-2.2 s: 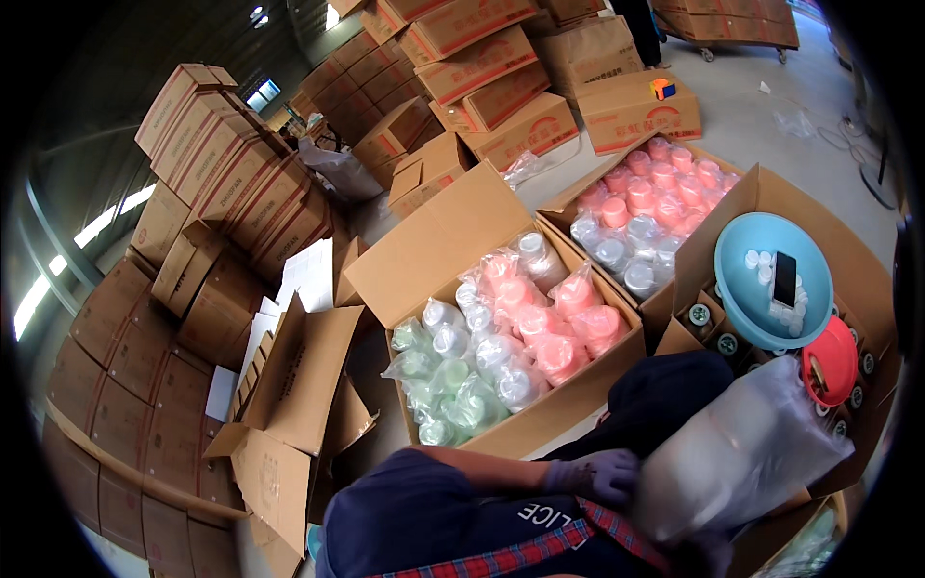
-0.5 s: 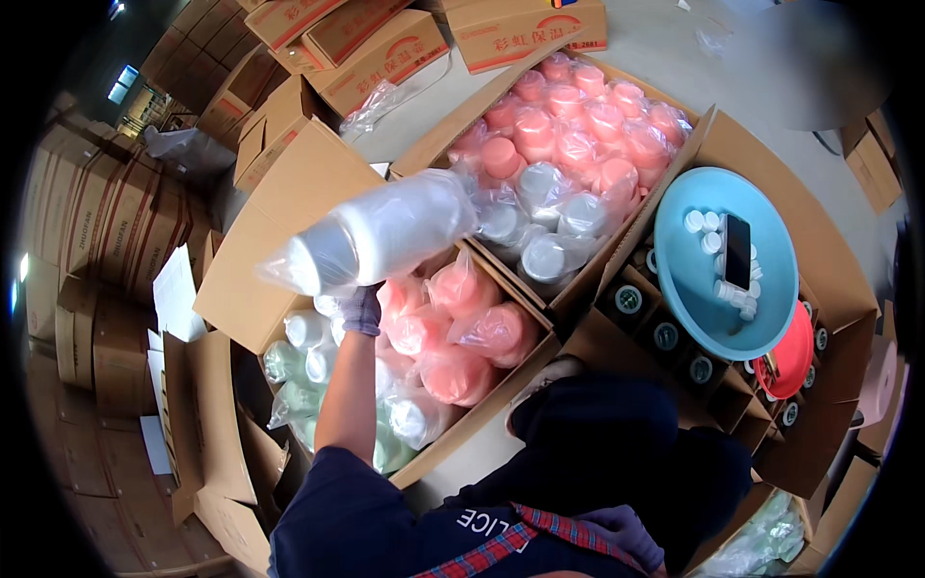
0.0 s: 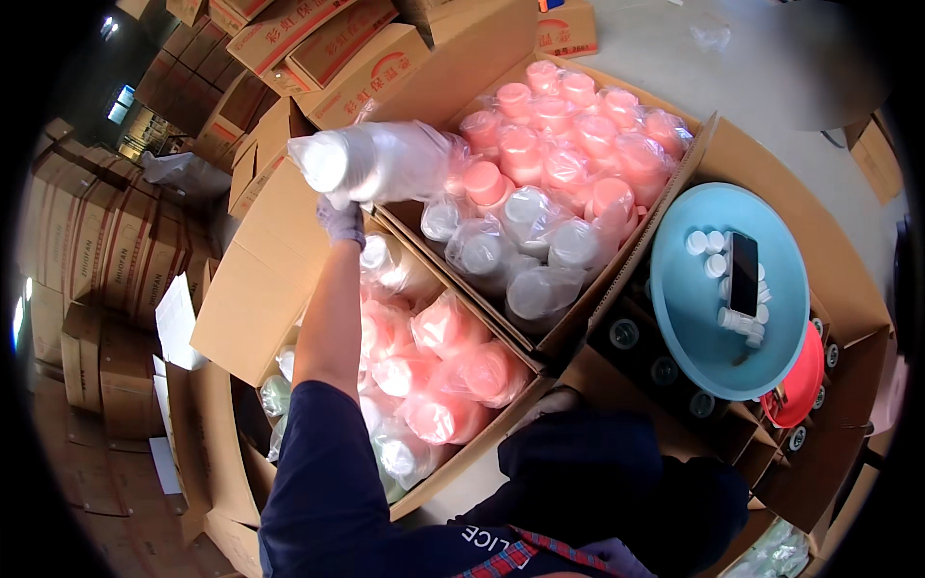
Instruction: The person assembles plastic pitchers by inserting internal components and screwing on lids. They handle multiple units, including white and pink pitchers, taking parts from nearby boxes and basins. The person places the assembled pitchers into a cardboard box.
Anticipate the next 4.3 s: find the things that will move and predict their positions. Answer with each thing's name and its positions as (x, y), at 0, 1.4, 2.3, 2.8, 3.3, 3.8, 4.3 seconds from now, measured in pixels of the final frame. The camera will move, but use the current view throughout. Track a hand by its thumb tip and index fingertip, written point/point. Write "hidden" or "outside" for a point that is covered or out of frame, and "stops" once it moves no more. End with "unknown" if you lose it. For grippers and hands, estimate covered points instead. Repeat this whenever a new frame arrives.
white pitcher in plastic bag: (379, 162) (444, 224) (444, 224) (444, 224) hidden hidden hidden
pink pitcher body: (490, 197) (490, 197) (507, 158) (705, 570) outside (737, 561) (754, 518)
pink cup lid: (483, 181) (483, 181) (413, 168) outside outside (543, 568) (728, 326)
left hand: (357, 190)/(340, 180) (397, 237)/(394, 229) (442, 232)/(431, 99) outside/(614, 528) outside (502, 567)/(533, 480) (712, 337)/(721, 261)
right hand: (570, 554)/(565, 551) (614, 513)/(605, 513) (616, 540)/(609, 524) (784, 546)/(786, 521) unknown

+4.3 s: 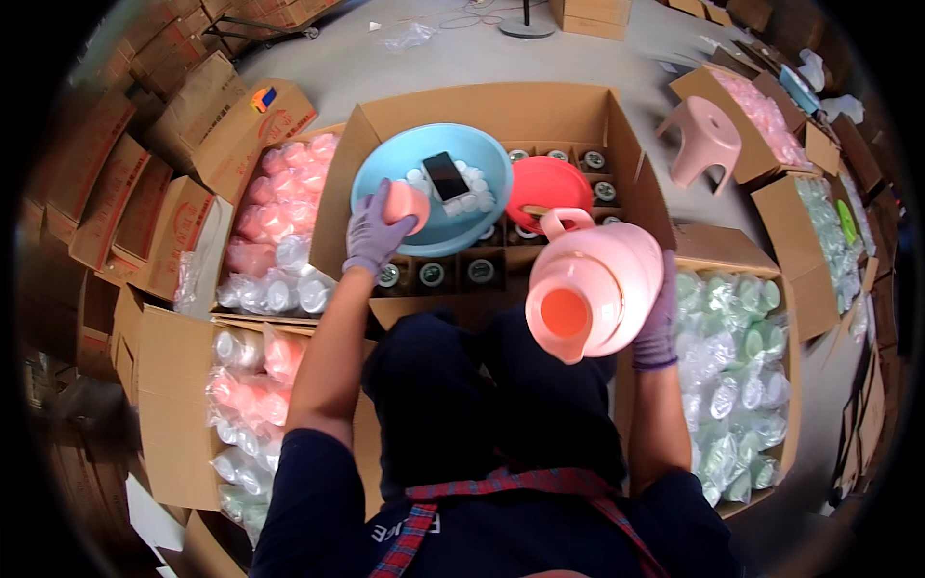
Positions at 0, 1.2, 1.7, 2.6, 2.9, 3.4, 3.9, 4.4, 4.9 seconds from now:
pink pitcher body: (596, 289) (487, 412) (478, 406) (471, 393) (471, 393) (471, 393) (471, 393) (408, 340) (408, 420)
pink cup lid: (406, 205) (427, 224) stops
pink base cap with black plug: hidden (480, 358) (461, 314) (438, 246) (448, 244) (452, 242) (400, 214) stops
left hand: (412, 221)/(383, 181) (426, 348)/(442, 316) (454, 324)/(445, 253) (454, 252)/(440, 212) (463, 252)/(445, 211) (467, 250)/(459, 219) (388, 203)/(365, 193) (314, 349)/(323, 351) (328, 439)/(274, 414)
right hand: (665, 252)/(627, 237) (523, 420)/(511, 334) (477, 247)/(459, 237) (469, 253)/(488, 212) (475, 251)/(492, 218) (479, 244)/(470, 254) (600, 270)/(613, 264) (607, 260)/(604, 250) (485, 392)/(463, 358)

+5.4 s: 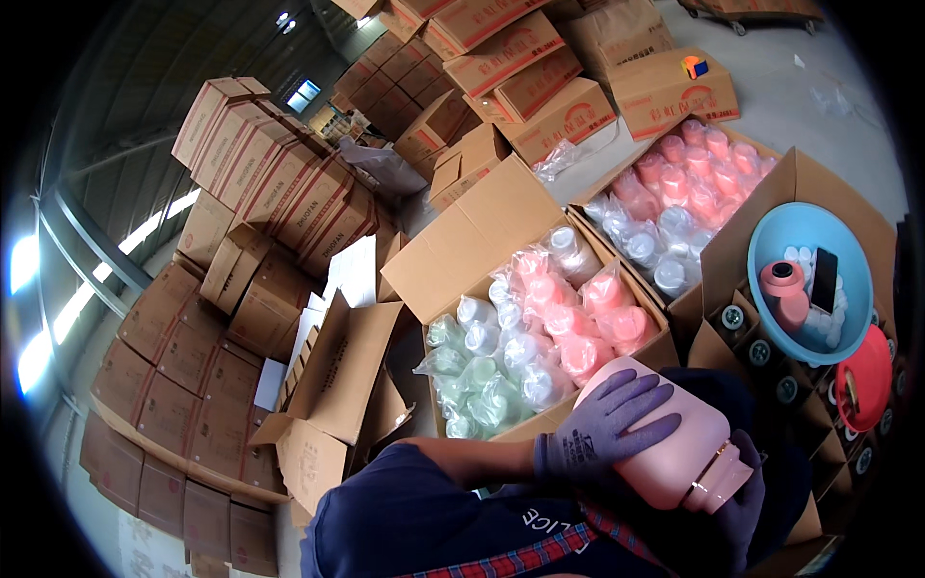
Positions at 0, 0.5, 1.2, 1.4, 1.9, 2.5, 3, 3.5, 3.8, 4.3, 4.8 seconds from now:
pink pitcher body: (662, 438) (655, 451) (588, 477) (579, 475) (571, 476) (573, 495) (571, 506) (573, 508) (606, 518) (691, 487) (695, 419)
thin dark metal tool: hidden hidden (712, 522) (699, 531) (675, 550) (656, 554) hidden hidden hidden hidden hidden
left hand: (642, 485)/(673, 416) (622, 464)/(678, 386) (581, 459)/(637, 433) (593, 450)/(632, 435) (596, 466)/(630, 467) (579, 463)/(635, 455) (575, 483)/(632, 482) (574, 495)/(629, 493) (566, 489)/(664, 460) (616, 471)/(680, 444) (633, 324)/(670, 312)
right hand: (714, 478)/(731, 435) (726, 473)/(726, 459) (670, 506)/(665, 482) (658, 516)/(660, 488) (659, 552)/(668, 541) (657, 553)/(674, 551) (671, 527)/(682, 520) (688, 551)/(706, 531) (644, 555)/(671, 528) (679, 565)/(691, 555) outside/(679, 557)

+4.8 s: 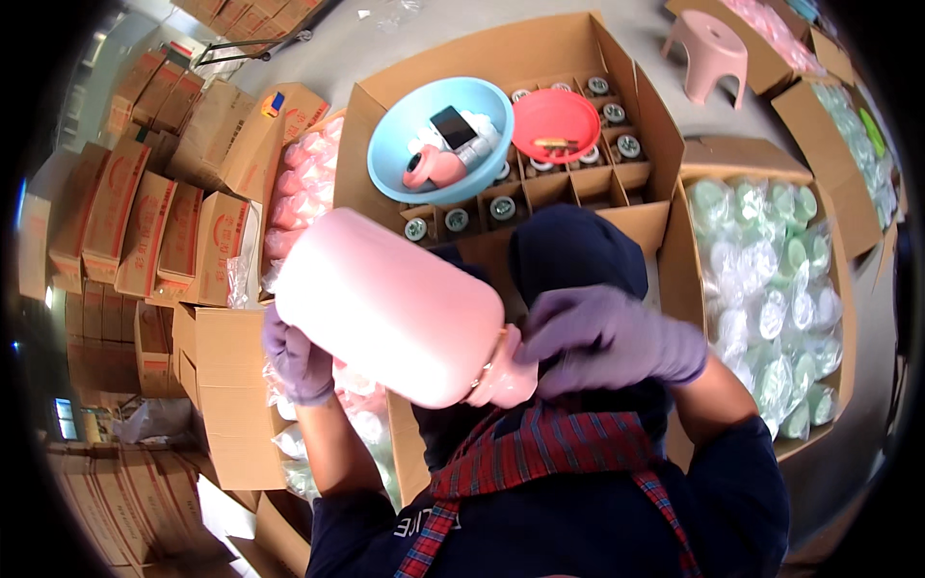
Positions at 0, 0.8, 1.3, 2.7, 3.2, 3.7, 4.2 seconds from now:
pink pitcher body: (397, 308) (473, 285) (468, 309) (547, 349) (606, 361) (598, 326) (481, 347)
silver glass liner: (502, 208) (502, 208) (498, 197) (606, 248) (571, 385) (550, 342) (466, 306)
left hand: (286, 321)/(306, 286) (407, 292)/(441, 297) (372, 283)/(393, 247) (500, 430)/(464, 336) (568, 458)/(526, 338) (545, 411)/(480, 311) (441, 336)/(414, 296)
right hand: (551, 386)/(525, 364) (497, 192)/(498, 182) (506, 211)/(498, 179) (650, 241)/(614, 183) (636, 331)/(628, 297) (643, 307)/(625, 282) (505, 334)/(480, 297)

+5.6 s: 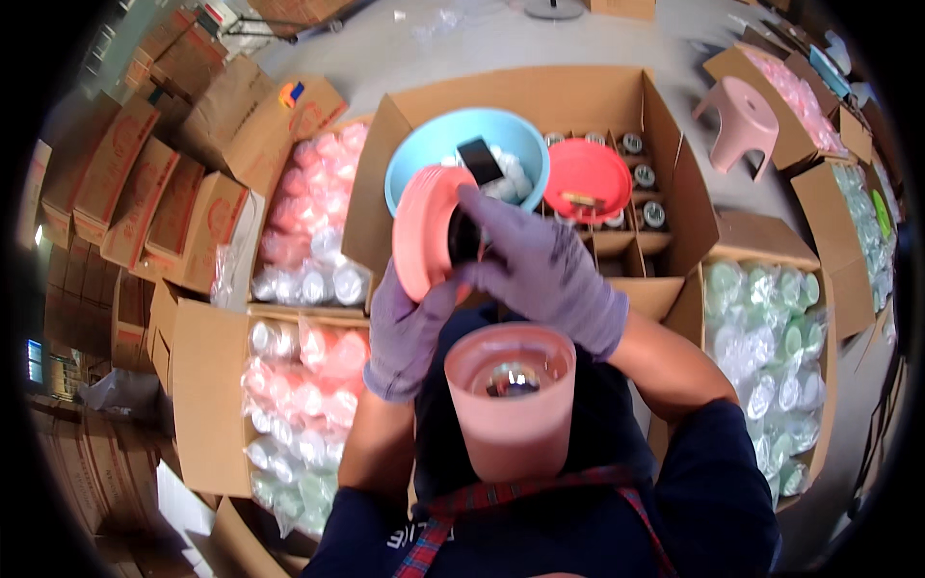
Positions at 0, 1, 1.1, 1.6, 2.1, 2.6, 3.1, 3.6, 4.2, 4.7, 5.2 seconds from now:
pink pitcher body: (512, 407) (512, 407) (512, 407) (508, 435) (504, 430) (506, 438) (553, 465) (543, 477) (525, 463) (525, 424) (531, 428)
pink base cap with black plug: (438, 234) (508, 359) (512, 357) (506, 370) (500, 363) (504, 380) (585, 467) (600, 467) (555, 421) (541, 393) (569, 379)
left hand: (447, 286)/(431, 234) (438, 333)/(450, 305) (442, 340)/(457, 311) (447, 345)/(456, 313) (446, 345)/(461, 317) (488, 366)/(513, 324) (570, 392)/(574, 401) (524, 479)/(517, 429) (494, 462)/(486, 440) (487, 427)/(480, 394) (509, 420)/(503, 383)
right hand: (470, 266)/(463, 197) (556, 422)/(540, 353) (559, 407)/(544, 332) (534, 468)/(520, 373) (534, 477)/(525, 360) (545, 416)/(519, 364) (616, 501)/(565, 492) (606, 482)/(586, 464) (559, 422)/(558, 404) (583, 206)/(589, 209) (605, 212)/(601, 197)

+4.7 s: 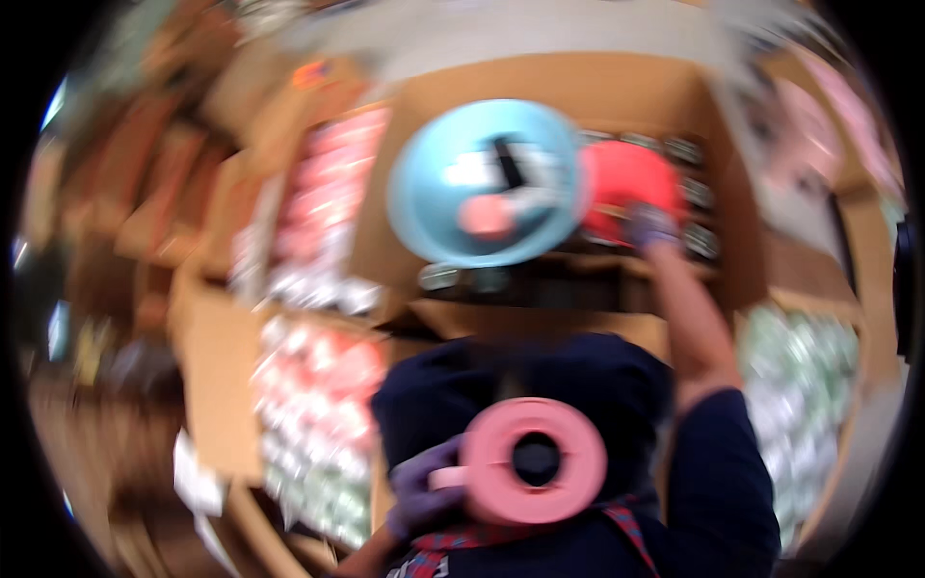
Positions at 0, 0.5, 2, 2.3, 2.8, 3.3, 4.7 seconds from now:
pink pitcher body: (513, 484) (511, 495) (523, 537) (528, 527) (504, 492) (494, 460) (492, 490)
pink base cap with black plug: (535, 460) (566, 453) (573, 546) (583, 537) (552, 479) (508, 406) hidden
small metal tool with pale tip: hidden hidden (577, 540) (610, 527) (578, 432) (629, 231) (595, 250)
left hand: (469, 490)/(472, 443) (495, 482)/(498, 435) (507, 565)/(486, 535) (514, 560)/(483, 534) (487, 520)/(468, 497) (437, 497)/(437, 489) (445, 497)/(464, 463)
right hand: (620, 219)/(626, 221) (643, 224)/(641, 206) (583, 550)/(591, 536) (601, 542)/(616, 527) (568, 448)/(573, 440) (615, 179)/(622, 176) (528, 512)/(496, 410)

